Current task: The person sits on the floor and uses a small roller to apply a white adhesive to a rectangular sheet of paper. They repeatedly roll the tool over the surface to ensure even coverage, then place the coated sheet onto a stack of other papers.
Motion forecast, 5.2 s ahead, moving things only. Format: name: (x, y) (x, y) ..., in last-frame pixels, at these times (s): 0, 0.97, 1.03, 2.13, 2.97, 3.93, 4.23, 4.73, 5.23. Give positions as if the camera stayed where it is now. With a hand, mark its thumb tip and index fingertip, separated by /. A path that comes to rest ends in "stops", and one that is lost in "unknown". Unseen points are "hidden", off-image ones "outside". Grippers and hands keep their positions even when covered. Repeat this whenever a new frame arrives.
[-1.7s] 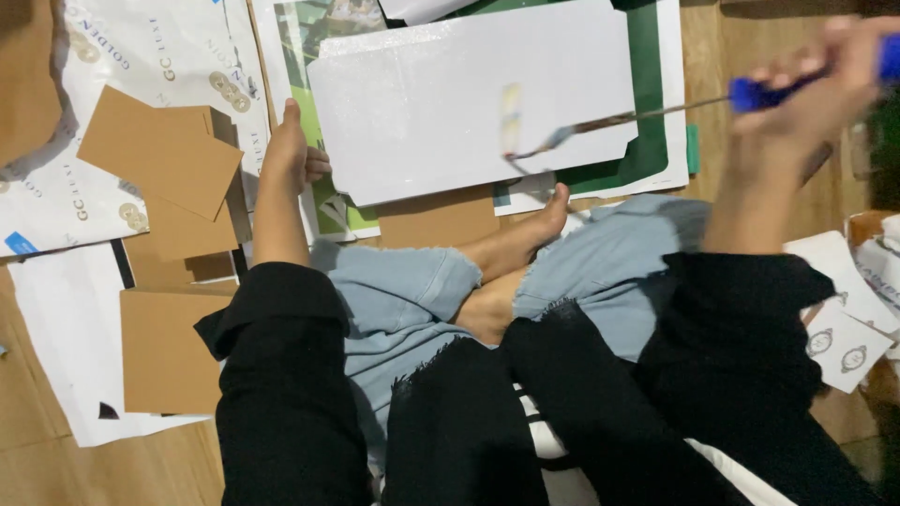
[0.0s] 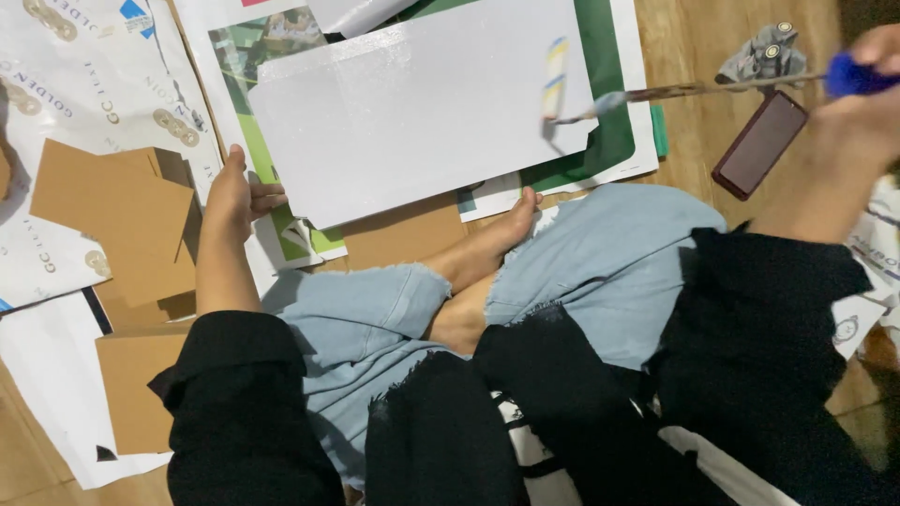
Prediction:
small paint roller with blue handle: (802, 79) hidden hidden (435, 115) outside (722, 0) outside stops
white paper sheet with notched corners: (419, 110) (419, 110) (419, 110) (419, 110) (419, 110) (435, 103) (443, 111) (441, 109) outside
left hand: (233, 149)/(240, 164) (248, 128)/(253, 163) (242, 130)/(251, 161) (101, 151)/(173, 130) (219, 126)/(246, 144) (280, 126)/(292, 132) (306, 170)/(291, 124) (289, 177)/(320, 129) outside

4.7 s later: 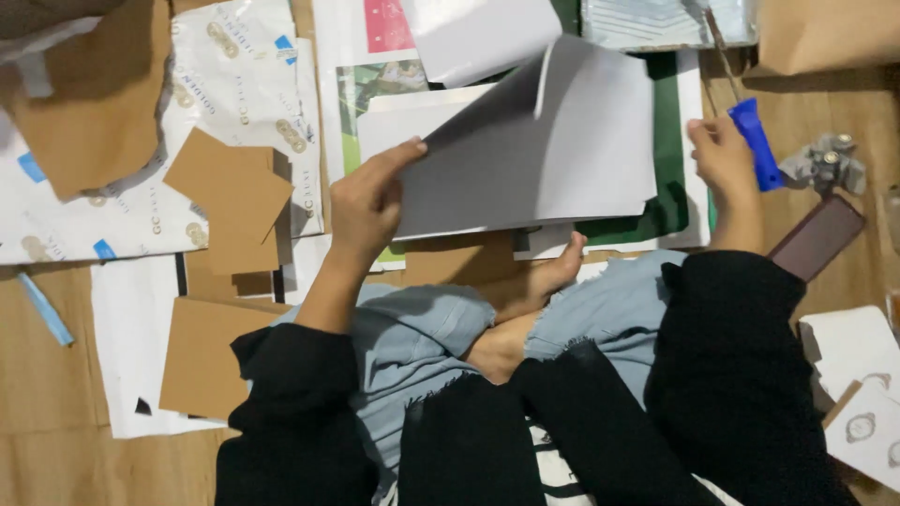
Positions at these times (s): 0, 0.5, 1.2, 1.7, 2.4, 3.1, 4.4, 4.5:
small paint roller with blue handle: (737, 96) (737, 96) (737, 96) (793, 58) (695, 59) (642, 48) (635, 79) (626, 90)
white paper sheet with notched corners: (527, 148) (448, 25) (249, 27) (256, 55) stops
left hand: (385, 184)/(423, 149) (268, 0)/outside (243, 153)/(218, 152) (476, 236)/(491, 195) (477, 226)/(475, 207) (484, 218)/(485, 203) (502, 233)/(491, 205) (499, 226)/(489, 206)
right hand: (692, 122)/(691, 127) (683, 116)/(682, 118) (746, 136)/(710, 150) (848, 109)/(874, 114) (686, 96)/(700, 71) (617, 69)/(631, 54) (601, 118)/(612, 112) (588, 131)/(602, 129)

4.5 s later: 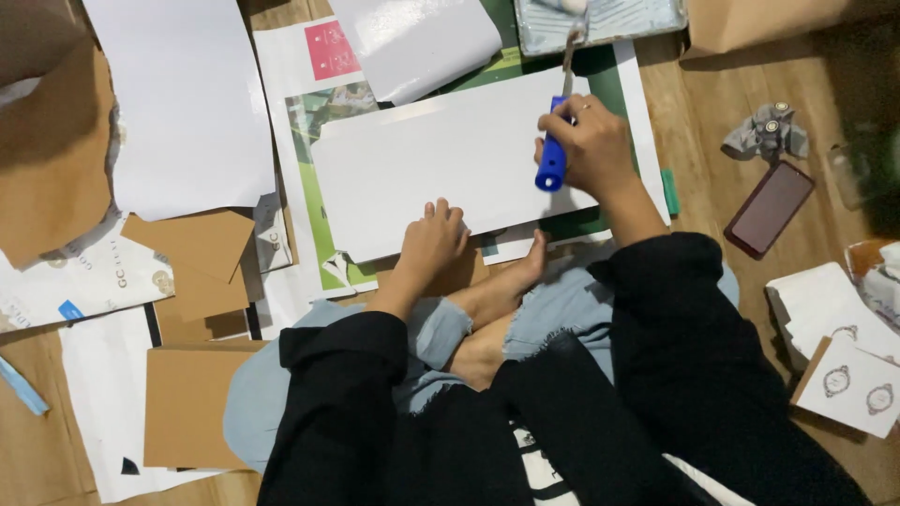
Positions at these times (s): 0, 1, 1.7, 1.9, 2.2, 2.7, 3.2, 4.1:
small paint roller with blue handle: (565, 90) (586, 79) (651, 104) (677, 101) (564, 130) (585, 174) (697, 186) (737, 113)
left hand: (465, 234)/(453, 215) (420, 205)/(395, 167) (381, 192)/(367, 161) (376, 188)/(364, 160) (347, 189)/(353, 165) (352, 188)/(360, 165) (356, 191)/(358, 167) (359, 186)/(337, 161)
right hand: (534, 133)/(546, 130) (604, 112)/(628, 87) (721, 39)/(716, 58) (760, 20)/(755, 53) (617, 65)/(629, 74) (648, 122)/(667, 112) (777, 143)/(798, 134) (851, 68)/(824, 79)

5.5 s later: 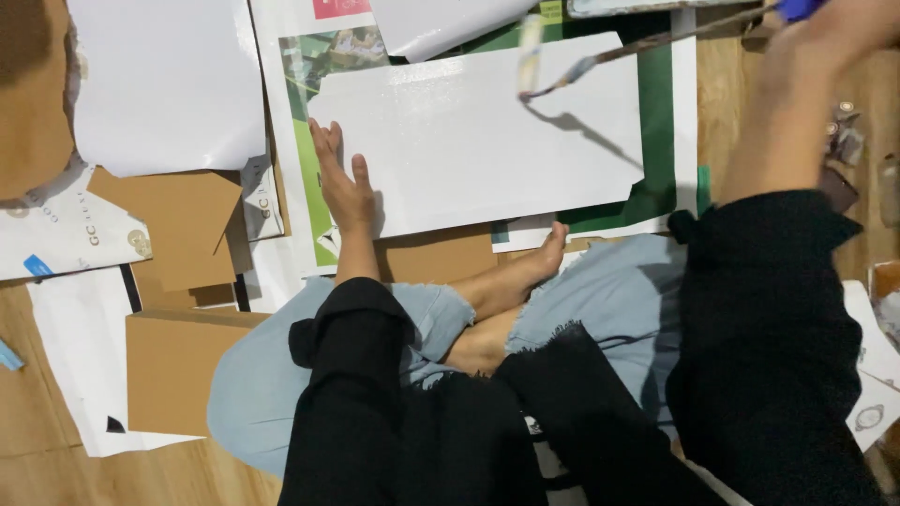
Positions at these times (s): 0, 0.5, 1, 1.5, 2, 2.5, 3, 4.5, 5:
small paint roller with blue handle: hidden (840, 48) (870, 141) (841, 201) outside (873, 128) (695, 117) (468, 143) (464, 88)
left hand: (354, 156)/(309, 121) (358, 147)/(322, 113) (358, 147)/(323, 114) (360, 144)/(329, 111) (363, 147)/(331, 114) (352, 134)/(321, 111) (335, 143)/(334, 147) (128, 125)/(232, 91) (148, 122)/(241, 96)

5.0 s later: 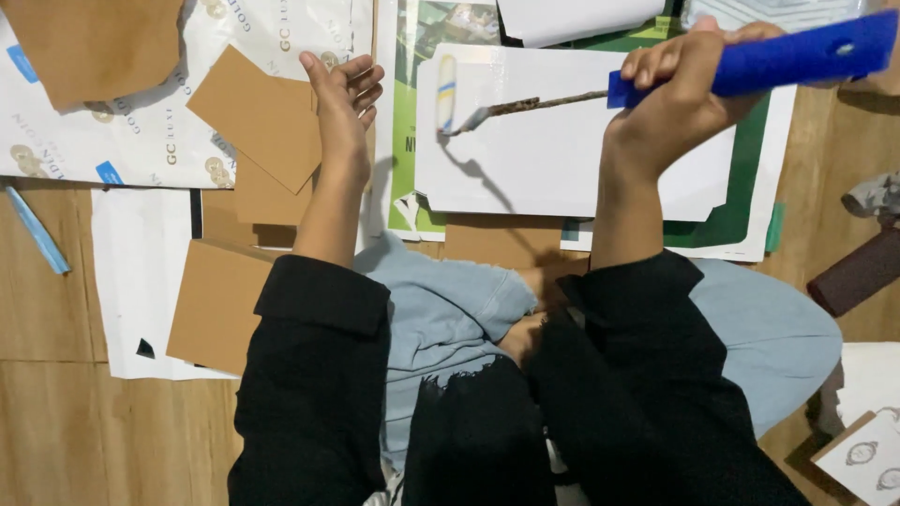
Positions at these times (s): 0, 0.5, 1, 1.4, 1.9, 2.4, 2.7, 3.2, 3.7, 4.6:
small paint roller with blue handle: (626, 89) (617, 31) (734, 64) (701, 85) (771, 140) (666, 222) (879, 215) (688, 67) outside outside
left hand: (302, 64)/(373, 59) (306, 72)/(373, 71) (418, 116)/(428, 108) (389, 105)/(396, 90) (411, 110)/(402, 117) (398, 106)/(399, 116) (415, 103)/(408, 112) (423, 133)/(421, 110) (417, 135)/(415, 117) (430, 129)/(418, 100)
right hand: (679, 28)/(725, 35) outside outside/(829, 21) (779, 24)/(797, 34) (892, 78)/(849, 106) (738, 177)/(763, 187) outside (782, 20)/(790, 34) outside outside

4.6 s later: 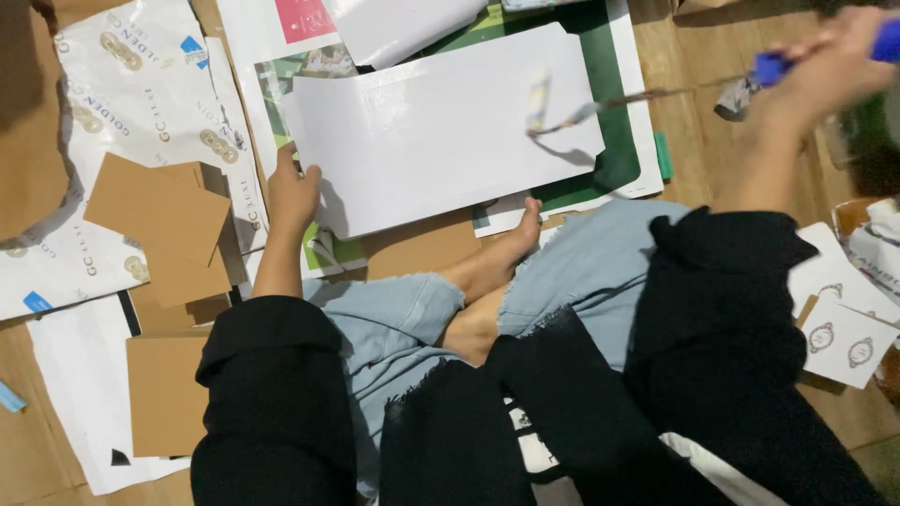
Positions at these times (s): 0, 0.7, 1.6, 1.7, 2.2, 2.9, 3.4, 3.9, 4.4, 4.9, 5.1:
small paint roller with blue handle: (757, 73) (771, 103) (693, 4) (693, 4) (693, 4) outside outside outside outside (572, 47) (628, 46)
white paper sheet with notched corners: (447, 132) (452, 127) (470, 114) (453, 74) outside (173, 45) stops
left hand: (309, 169)/(295, 146) (316, 149)/(305, 133) (364, 122)/(379, 93) (296, 49)/(309, 22) (100, 64)/(51, 47) (122, 65)/(92, 69) (387, 220)/(396, 172) (380, 221)/(399, 178) (381, 223)/(401, 180) (391, 233)/(403, 179) (415, 242)/(433, 187)
right hand: (847, 15)/(826, 44) (868, 62)/(844, 81) (757, 27)/(730, 50) (758, 26)/(731, 50) (767, 16)/(731, 39) (650, 27)/(672, 2) (564, 50)/(562, 26) (565, 26)/(561, 2) (575, 34)/(571, 17) (571, 110)/(571, 94) (648, 76)/(677, 48)

